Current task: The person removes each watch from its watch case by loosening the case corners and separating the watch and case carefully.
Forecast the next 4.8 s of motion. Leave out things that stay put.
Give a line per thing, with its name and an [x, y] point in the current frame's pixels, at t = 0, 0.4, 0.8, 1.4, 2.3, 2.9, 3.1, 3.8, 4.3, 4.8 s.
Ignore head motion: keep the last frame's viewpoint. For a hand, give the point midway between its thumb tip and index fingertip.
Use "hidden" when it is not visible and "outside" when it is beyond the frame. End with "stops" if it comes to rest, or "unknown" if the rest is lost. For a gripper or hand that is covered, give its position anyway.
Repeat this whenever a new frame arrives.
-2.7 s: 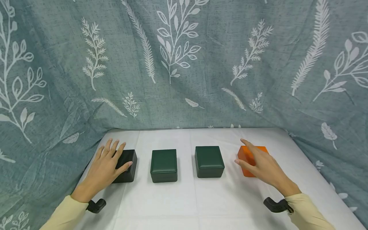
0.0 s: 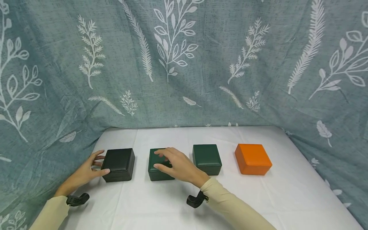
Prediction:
left hand: [113, 156] [114, 159] [115, 161] [116, 162] stops
right hand: [160, 158] [151, 162] [140, 166] [133, 167] [129, 165] [126, 164] [127, 163] [126, 162] [126, 160] [126, 157]

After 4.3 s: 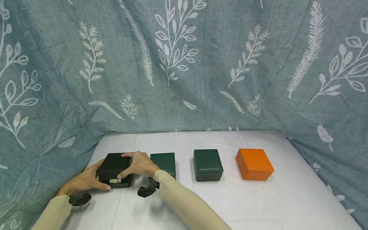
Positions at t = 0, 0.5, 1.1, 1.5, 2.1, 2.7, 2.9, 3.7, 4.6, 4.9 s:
black watch case: [116, 170] [116, 170] [115, 169] [116, 169] [116, 168] [117, 165] stops
right hand: [126, 164] [126, 162] [127, 157] [127, 154] [128, 152] [131, 145] [134, 142] [135, 141] [132, 159] [131, 162]

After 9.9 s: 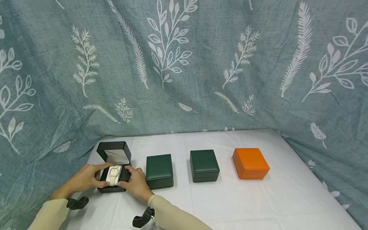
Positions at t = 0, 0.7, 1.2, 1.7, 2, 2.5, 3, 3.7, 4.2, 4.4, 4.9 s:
white watch cushion: [114, 175] [112, 172] [112, 170] [112, 170] [111, 170] [112, 171] [112, 172] [112, 172] [110, 173] [109, 173] [106, 173]
left hand: [120, 171] [117, 167] [117, 166] [117, 165] [115, 165] [115, 167] [115, 168] [114, 169] [114, 169] [113, 169] [110, 169]
right hand: [129, 172] [127, 172] [123, 169] [119, 168] [118, 167] [116, 168] [115, 169] [116, 169] [117, 169] stops

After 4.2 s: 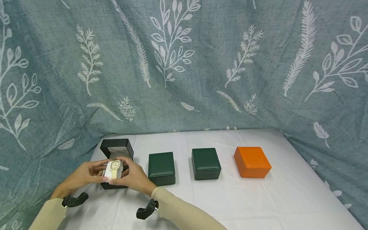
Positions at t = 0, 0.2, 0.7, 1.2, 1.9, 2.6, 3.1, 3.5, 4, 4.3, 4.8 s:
cream wristwatch: [116, 168] [116, 168] [118, 168] [120, 170] [117, 178] [114, 185] [115, 187] [114, 191] [110, 198] [110, 201] [111, 203]
right hand: [120, 167] [120, 167] [122, 168] [124, 170] [122, 178] [120, 184] [120, 186] [120, 189] [115, 196] [114, 198] [114, 204]

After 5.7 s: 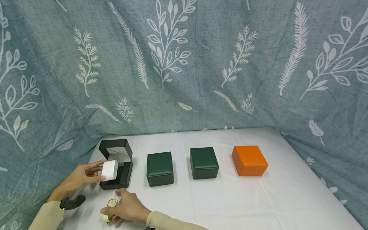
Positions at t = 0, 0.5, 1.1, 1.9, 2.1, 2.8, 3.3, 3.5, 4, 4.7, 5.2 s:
left hand: [112, 166] [111, 167] [111, 167] [111, 166] [111, 166] [111, 165] [113, 165] [113, 164] [114, 163] [119, 163] [120, 164]
right hand: [114, 198] [114, 197] [118, 193] [126, 177] [127, 173] [130, 170] stops

